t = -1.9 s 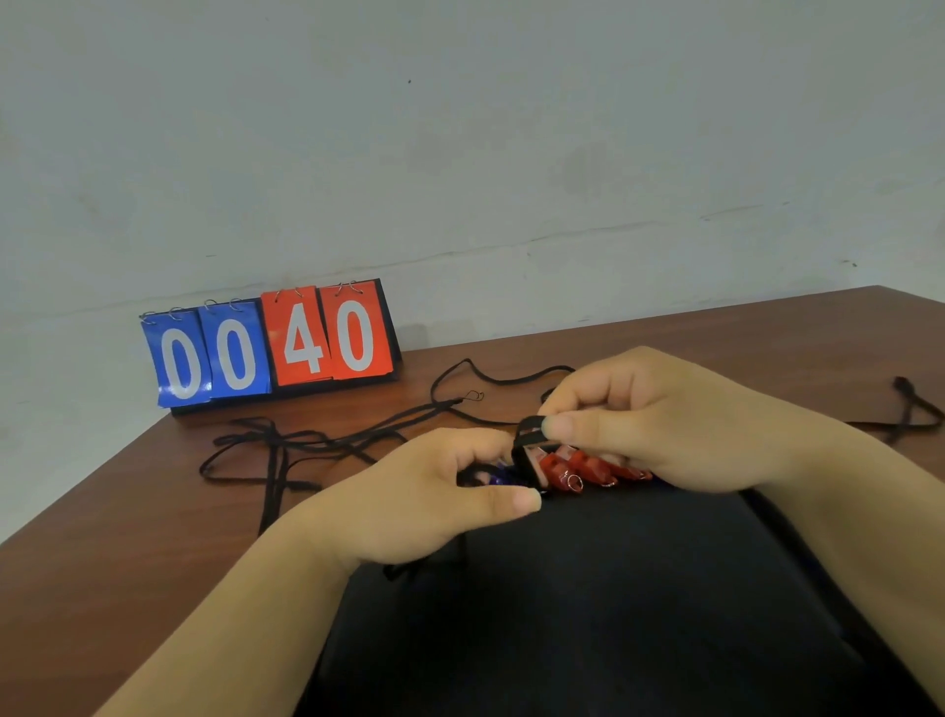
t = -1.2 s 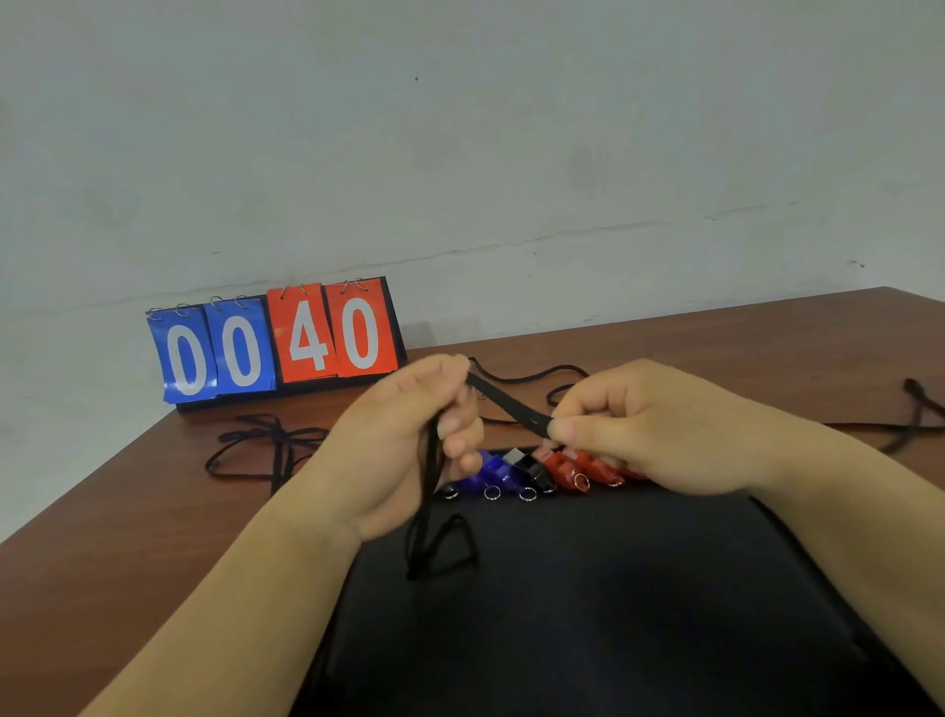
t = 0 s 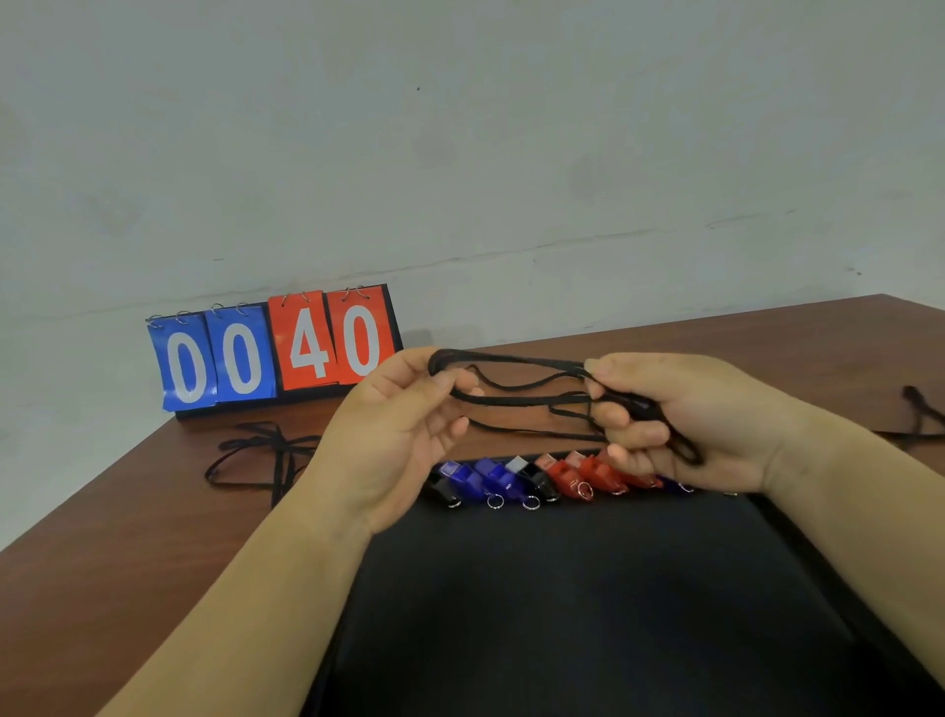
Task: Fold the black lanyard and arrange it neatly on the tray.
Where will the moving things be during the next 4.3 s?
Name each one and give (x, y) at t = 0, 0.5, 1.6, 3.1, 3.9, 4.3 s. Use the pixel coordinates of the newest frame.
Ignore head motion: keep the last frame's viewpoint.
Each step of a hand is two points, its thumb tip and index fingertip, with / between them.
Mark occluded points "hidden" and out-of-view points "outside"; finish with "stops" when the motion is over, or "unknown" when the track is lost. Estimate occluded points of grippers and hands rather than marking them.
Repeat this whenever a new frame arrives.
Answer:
black lanyard: (524, 377) (519, 404) (554, 444) (613, 631) (580, 624) (580, 624)
black lanyard: (904, 432) (904, 432) (904, 432) (904, 432) (904, 432) (912, 456)
left hand: (451, 377)/(460, 362) (428, 380)/(439, 368) (480, 486)/(491, 483) (633, 676)/(644, 707) (705, 544)/(688, 518) (802, 458)/(767, 417)
right hand: (584, 365)/(589, 393) (595, 377)/(604, 395) (635, 397)/(626, 400) (761, 670)/(721, 688) (808, 486)/(761, 437) (850, 459)/(848, 459)

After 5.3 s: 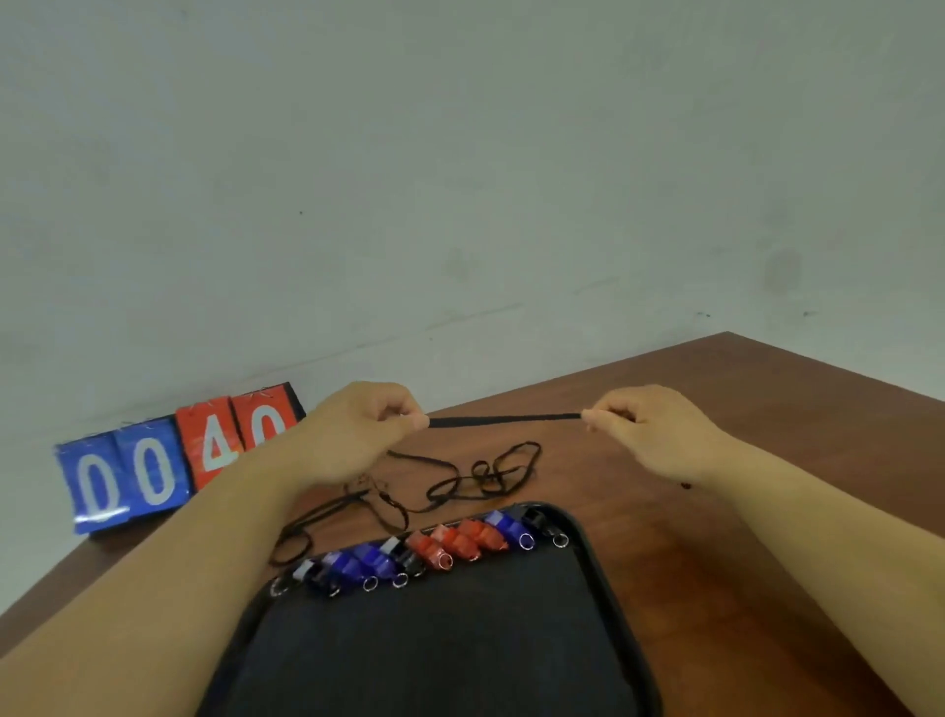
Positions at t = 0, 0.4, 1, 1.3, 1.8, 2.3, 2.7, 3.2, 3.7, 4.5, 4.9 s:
black lanyard: (502, 420) (384, 411) (401, 452) (367, 459) (354, 484) (344, 524) (334, 543) (341, 540) (333, 540) stops
left hand: (424, 414)/(422, 432) (312, 426)/(322, 432) (291, 454)/(297, 452) (234, 457)/(238, 441) (211, 464)/(213, 454) (223, 467)/(227, 454) (286, 471)/(286, 434) (282, 474)/(291, 445) (322, 486)/(326, 455) (386, 534)/(393, 460) (391, 539)/(397, 461)
right hand: (585, 407)/(591, 435) (505, 371)/(510, 389) (520, 428)/(525, 446) (520, 436)/(517, 442) (520, 450)/(517, 454) (518, 454)/(504, 452) (488, 462)/(480, 461) (483, 463)/(474, 458) (463, 477)/(451, 469) (402, 530)/(384, 504) (398, 535)/(385, 515)

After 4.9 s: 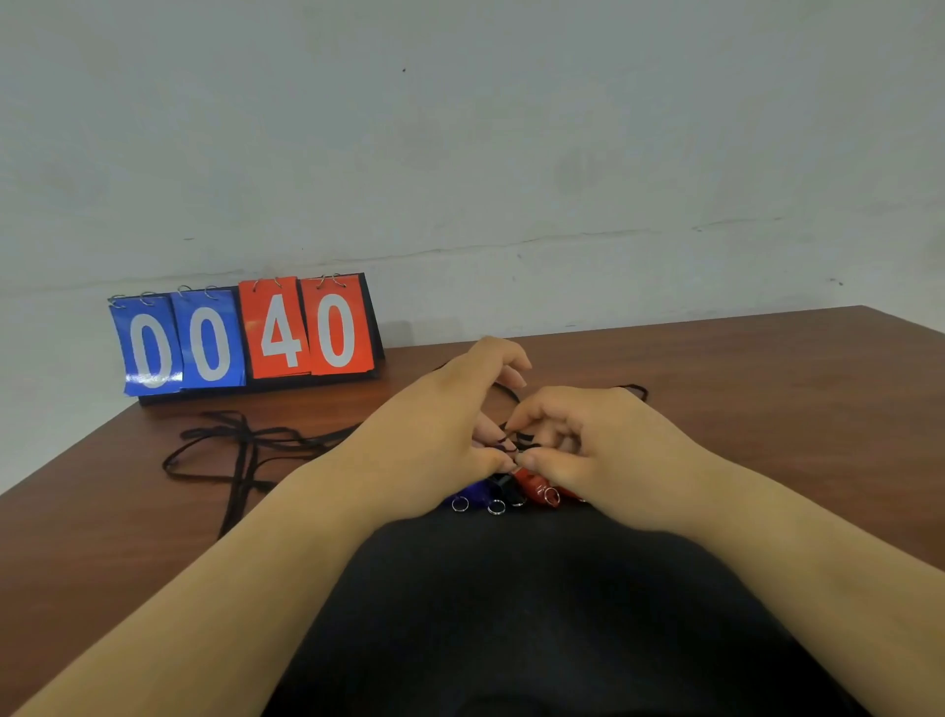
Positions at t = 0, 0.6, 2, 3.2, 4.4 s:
black lanyard: (514, 446) (507, 426) (531, 486) (627, 665) (633, 712)
left hand: (512, 460)/(536, 368) (494, 434)/(506, 352) (394, 484)/(402, 473) (478, 633)/(497, 632) (568, 716)/(572, 704)
right hand: (521, 457)/(506, 431) (542, 419)/(547, 420) (669, 483)/(676, 492) (823, 638)/(806, 648) (702, 683)/(677, 630)

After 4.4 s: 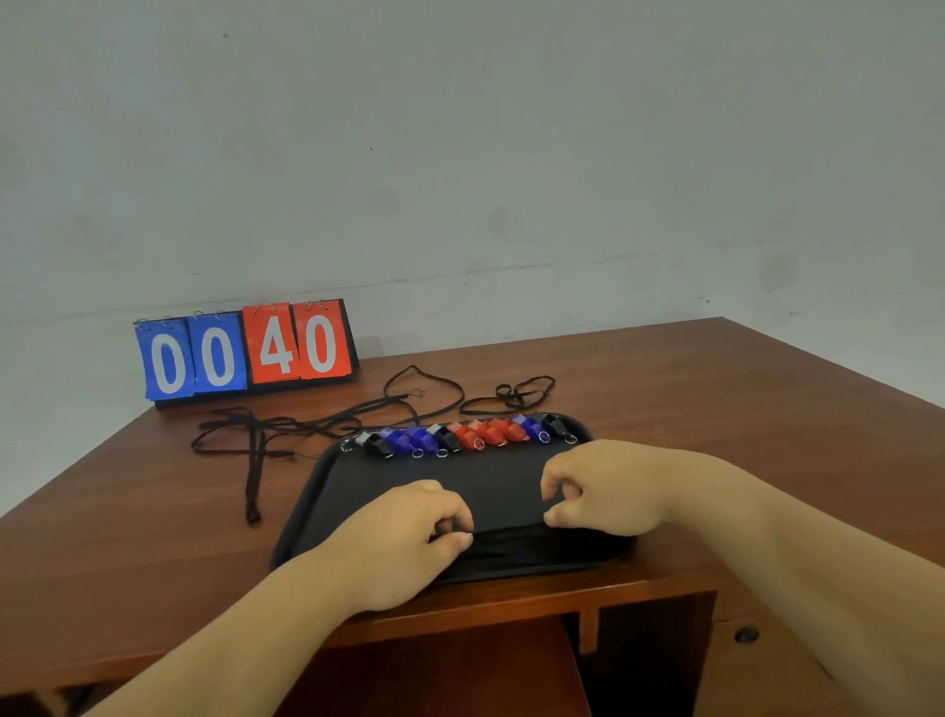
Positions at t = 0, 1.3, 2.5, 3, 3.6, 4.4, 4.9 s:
black lanyard: (257, 451) (259, 462) (307, 448) (412, 399) (481, 352) (447, 419) (454, 417)
black lanyard: (222, 432) (222, 432) (242, 442) (326, 412) (234, 436) stops
left hand: (471, 530)/(475, 529) (234, 492)/(255, 475) (199, 480)/(195, 497) (291, 419)/(303, 435) (381, 343)/(393, 335) (367, 344)/(375, 327) (388, 331)/(402, 321)
right hand: (542, 510)/(539, 497) (237, 501)/(263, 504) (408, 403)/(419, 410) (516, 368)/(521, 379) (604, 345)/(601, 359) (501, 344)/(499, 342) (508, 343)/(505, 337)

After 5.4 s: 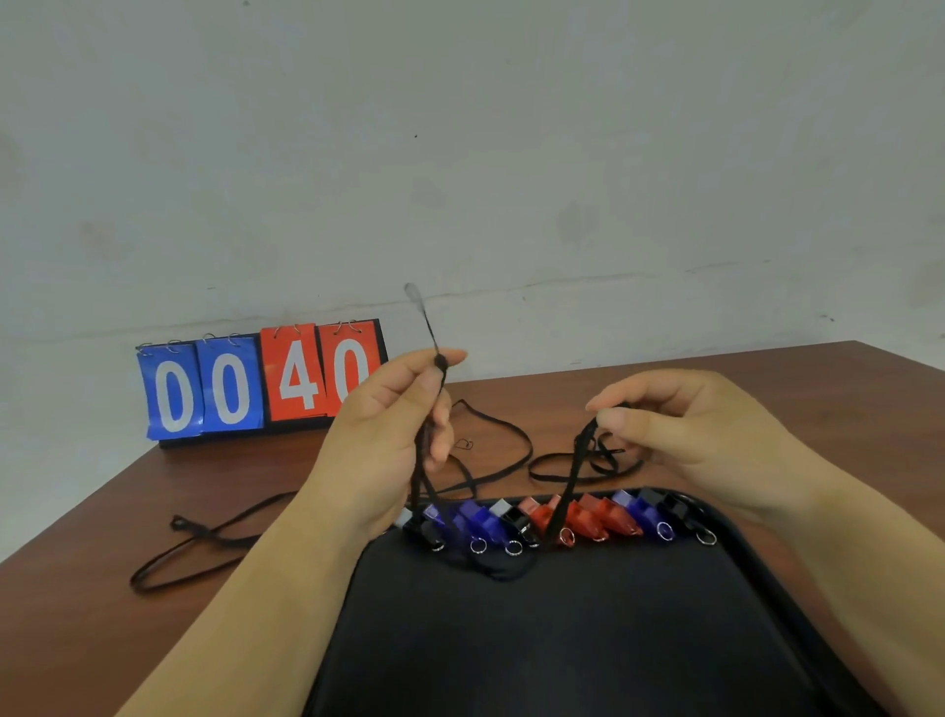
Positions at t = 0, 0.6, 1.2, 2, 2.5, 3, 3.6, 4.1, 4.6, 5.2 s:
black lanyard: (495, 569) (481, 580) (498, 573) (545, 442) (535, 425) (545, 494) (608, 660) (612, 671) (650, 711) (650, 711)
left hand: (431, 374)/(469, 362) (514, 442)/(519, 446) (525, 447)/(529, 449) (497, 435)/(504, 422) (453, 429)/(454, 417) (473, 531)/(469, 534) (511, 699)/(507, 708) (528, 690)/(522, 712) (545, 580)/(540, 584) (572, 473)/(567, 475)
right hand: (598, 418)/(589, 409) (558, 485)/(548, 437) (546, 489)/(545, 455) (589, 440)/(598, 435) (627, 422)/(630, 420) (623, 468)/(630, 467) (760, 698)/(767, 698) (769, 696)/(765, 700) (693, 543)/(679, 533) (649, 458)/(634, 442)

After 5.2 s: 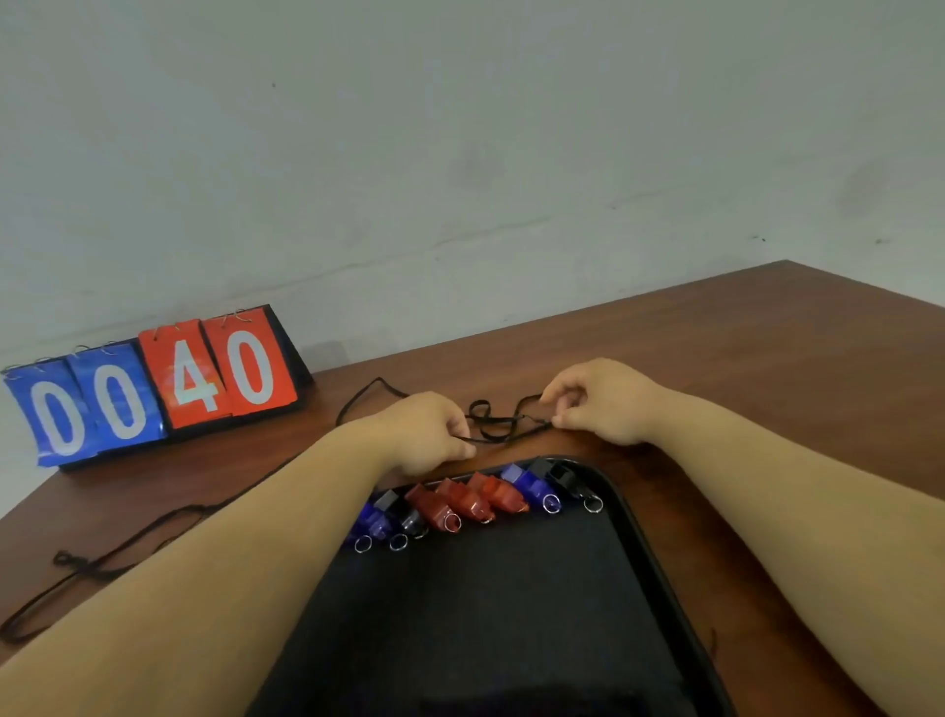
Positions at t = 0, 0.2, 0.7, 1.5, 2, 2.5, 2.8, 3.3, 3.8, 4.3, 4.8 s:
black lanyard: (502, 421) (507, 416) (443, 375) (401, 500) (371, 595) (366, 448) (338, 429) (348, 436) (352, 479) (367, 488) (359, 444)
left hand: (475, 448)/(470, 450) (472, 436)/(464, 442) (374, 326)/(378, 347) (381, 438)/(406, 417) (418, 488)/(439, 478) (285, 383)/(292, 402) (199, 373)/(209, 389) (215, 372)/(222, 390) (268, 409)/(293, 427) (290, 412)/(308, 434) (275, 394)/(268, 431)
right hand: (555, 420)/(541, 405) (564, 416)/(549, 406) (573, 340)/(551, 337) (453, 427)/(445, 402) (406, 446)/(410, 429) (431, 439)/(432, 420) (471, 444)/(465, 425) (487, 403)/(483, 402) (411, 535)/(386, 512) (357, 596)/(351, 581) (426, 458)/(446, 461)

